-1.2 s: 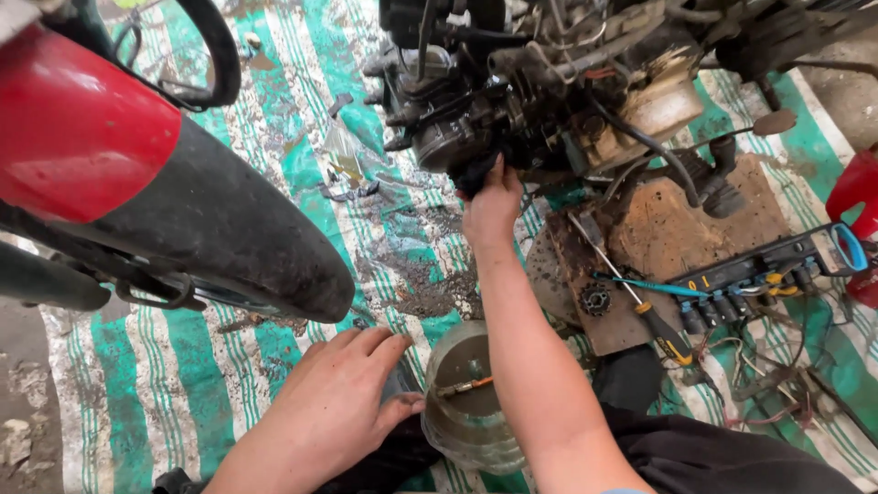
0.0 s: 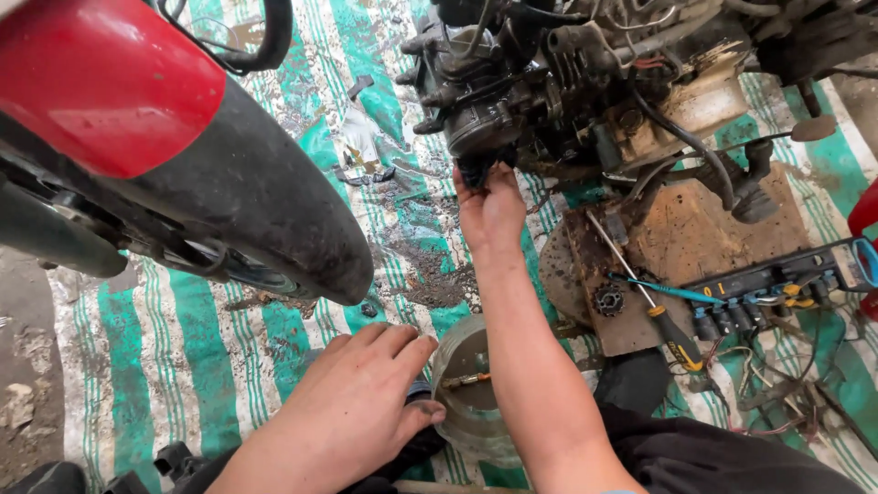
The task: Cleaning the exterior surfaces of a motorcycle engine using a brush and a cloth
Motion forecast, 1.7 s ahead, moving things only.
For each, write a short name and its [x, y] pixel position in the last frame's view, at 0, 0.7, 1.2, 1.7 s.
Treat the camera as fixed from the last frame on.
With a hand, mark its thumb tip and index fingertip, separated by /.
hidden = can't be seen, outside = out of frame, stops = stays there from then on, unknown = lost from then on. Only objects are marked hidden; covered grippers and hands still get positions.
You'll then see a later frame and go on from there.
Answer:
dark cleaning cloth: [479, 167] [498, 188] [463, 143] hidden
left hand: [441, 424]/[433, 353] [461, 435]/[446, 372] [457, 426]/[470, 382] [448, 426]/[462, 396]
right hand: [486, 177]/[490, 160] [490, 206]/[499, 180] [477, 191]/[475, 164] [442, 142]/[429, 89]

